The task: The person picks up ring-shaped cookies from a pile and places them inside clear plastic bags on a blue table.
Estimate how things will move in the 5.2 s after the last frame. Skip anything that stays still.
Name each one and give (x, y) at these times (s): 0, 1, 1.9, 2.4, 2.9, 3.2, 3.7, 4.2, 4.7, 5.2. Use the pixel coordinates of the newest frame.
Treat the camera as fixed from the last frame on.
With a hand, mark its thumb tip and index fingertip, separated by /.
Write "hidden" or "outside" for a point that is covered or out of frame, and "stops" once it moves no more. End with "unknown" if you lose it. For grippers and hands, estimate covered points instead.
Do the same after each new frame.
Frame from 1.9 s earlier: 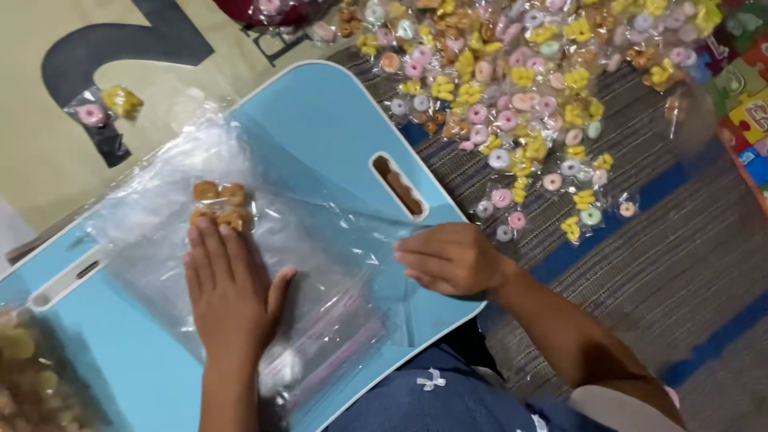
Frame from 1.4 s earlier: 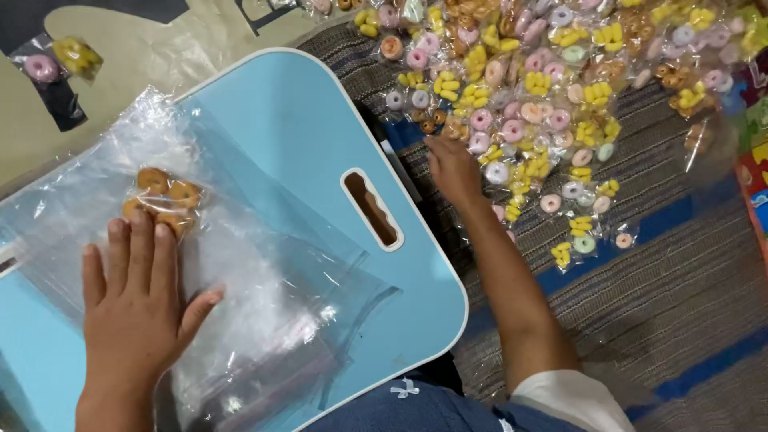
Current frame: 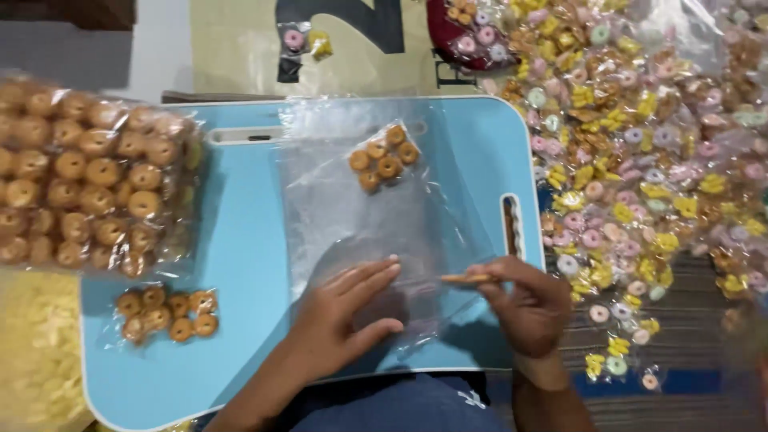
clear plastic bag: (402, 246) (396, 232) stops
small packet of four ring cookies: (468, 280) (370, 284) (369, 282) (370, 287) (369, 292) (370, 295) (370, 294) (371, 294) stops
left hand: (399, 323)/(397, 269) (362, 287)/(370, 277) (370, 287)/(371, 278) (368, 289)/(369, 282) (371, 292)/(370, 289) (372, 291)/(370, 290) (371, 292)/(370, 291) (372, 292)/(370, 289) (374, 294)/(371, 288) (376, 298)/(372, 292)
right hand: (490, 285)/(499, 268) (388, 287)/(383, 274) (385, 284)/(380, 278) (380, 288)/(380, 285) (378, 295)/(380, 292) stops

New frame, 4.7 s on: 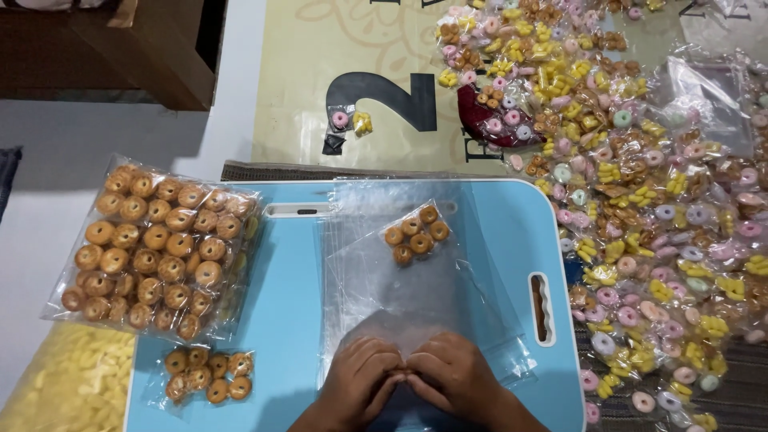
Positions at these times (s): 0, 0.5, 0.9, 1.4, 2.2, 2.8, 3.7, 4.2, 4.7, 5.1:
small packet of four ring cookies: (401, 372) (403, 377) (403, 377) (404, 375) (406, 381) (405, 384) (405, 383) (405, 383) (439, 337) (553, 334)
left hand: (404, 372)/(401, 366) (406, 378)/(403, 370) (406, 380)/(404, 372) (406, 379)/(404, 370) (409, 384)/(407, 376) (411, 393)/(404, 381) (410, 392)/(402, 382) (407, 393)/(403, 380) (404, 397)/(383, 364) (409, 381)/(393, 317)
right hand: (406, 373)/(410, 368) (406, 377)/(408, 370) (405, 376)/(407, 368) (406, 374)/(407, 367) (405, 375)/(408, 370) (404, 382)/(407, 376) (401, 388)/(409, 380) (398, 387)/(410, 379) (453, 357)/(455, 343) (552, 354)/(562, 319)

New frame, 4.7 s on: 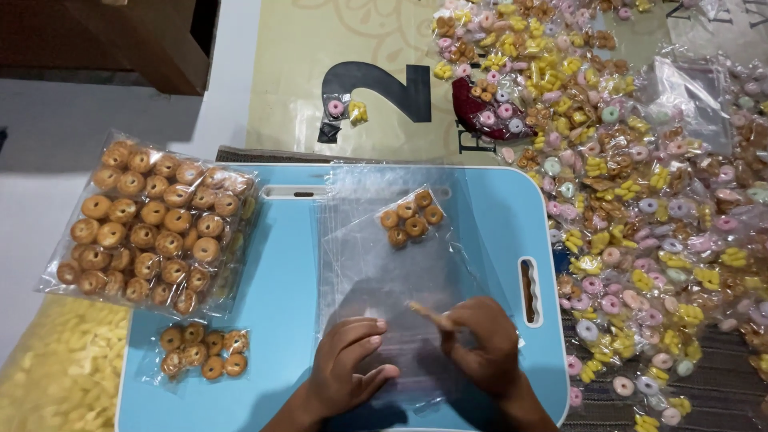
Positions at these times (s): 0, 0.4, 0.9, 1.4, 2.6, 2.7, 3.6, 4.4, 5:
clear plastic bag: (420, 294) (416, 296) (391, 295) (392, 296) (395, 298) (398, 297) (419, 320) (429, 317) (420, 312)
small packet of four ring cookies: (432, 317) (541, 314) (547, 347) (524, 345) (416, 407) (428, 390) (431, 311) (444, 304) (410, 282)
small packet of six ring cookies: (410, 217) (410, 217) (414, 211) (417, 216) (417, 216) (417, 216) (418, 248) (424, 245) (424, 247)
left hand: (398, 372)/(378, 340) (402, 361)/(387, 300) (414, 380)/(415, 336) (410, 366)/(415, 357) (398, 377)/(409, 358) (400, 379)/(413, 359) outside/(473, 412) (411, 300)/(397, 243) (413, 303)/(394, 239)
right hand: (446, 335)/(447, 322) (539, 332)/(550, 299) (520, 364)/(532, 348) (512, 367)/(511, 343) (431, 413)/(428, 420) (431, 402)/(427, 400) (438, 349)/(432, 332) (447, 333)/(445, 321) (418, 304)/(425, 269)

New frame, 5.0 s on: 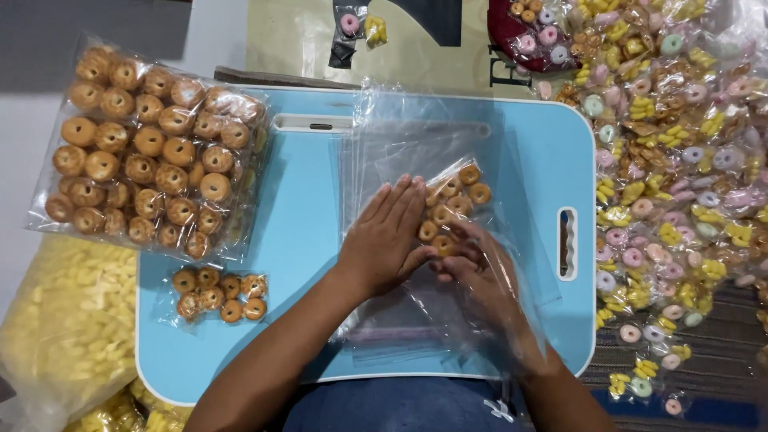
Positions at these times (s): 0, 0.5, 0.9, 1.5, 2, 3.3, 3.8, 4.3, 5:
small packet of four ring cookies: (439, 234) (435, 227) (432, 226) (433, 217) (433, 218) (426, 205) stops
left hand: (443, 257)/(424, 186) (442, 259)/(423, 185) (435, 258)/(419, 183) (445, 275)/(435, 195) (446, 272)/(438, 198) (446, 276)/(453, 212) stops
right hand: (448, 258)/(456, 220) (438, 255)/(443, 216) (437, 264)/(425, 240) (424, 264)/(423, 227) (444, 272)/(446, 235) (439, 273)/(450, 232) (438, 272)/(457, 226) stops

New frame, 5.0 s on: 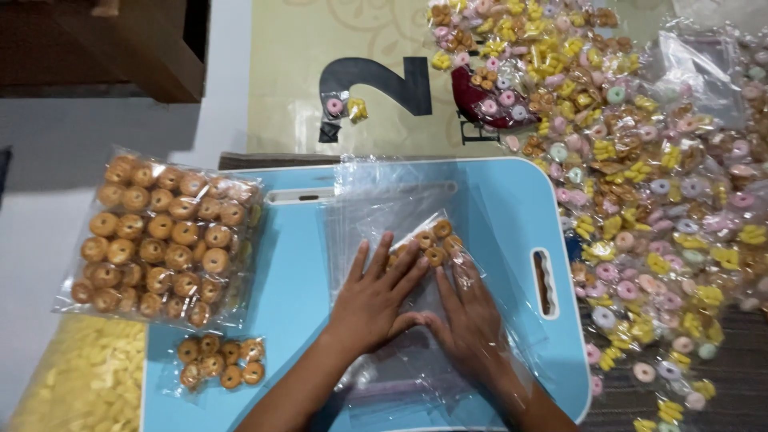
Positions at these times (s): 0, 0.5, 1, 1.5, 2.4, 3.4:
right hand: (425, 315)/(440, 270) (425, 314)/(441, 269) (426, 315)/(436, 276) (427, 312)/(422, 280) stops

